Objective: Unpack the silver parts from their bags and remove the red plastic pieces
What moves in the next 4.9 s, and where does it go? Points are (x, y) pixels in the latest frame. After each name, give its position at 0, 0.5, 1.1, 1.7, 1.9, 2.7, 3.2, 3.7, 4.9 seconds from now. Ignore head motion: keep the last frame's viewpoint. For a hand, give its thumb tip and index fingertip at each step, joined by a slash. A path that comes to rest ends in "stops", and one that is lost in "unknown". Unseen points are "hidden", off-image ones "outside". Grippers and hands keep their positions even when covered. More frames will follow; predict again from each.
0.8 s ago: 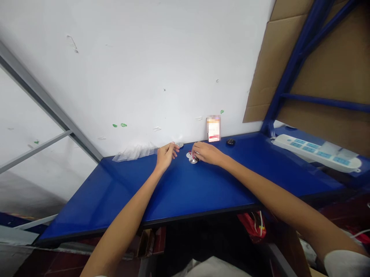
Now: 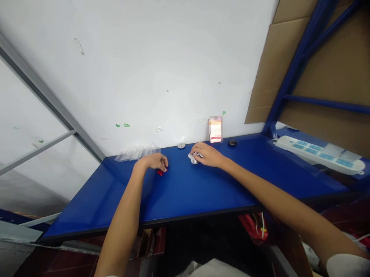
left hand: (166, 171)/(166, 168) (171, 166)/(170, 165) (177, 165)/(178, 164) (176, 159)/(178, 158) (176, 154)/(178, 154) (184, 149)/(184, 148) (189, 152)/(189, 152) stops
right hand: (194, 155)/(191, 156) (195, 153)/(192, 153) (182, 148)/(181, 147) (183, 151)/(183, 149) (184, 150)/(183, 149) (191, 150)/(186, 151) (193, 151)/(189, 152) (192, 153)/(190, 152) (189, 153)/(187, 149)

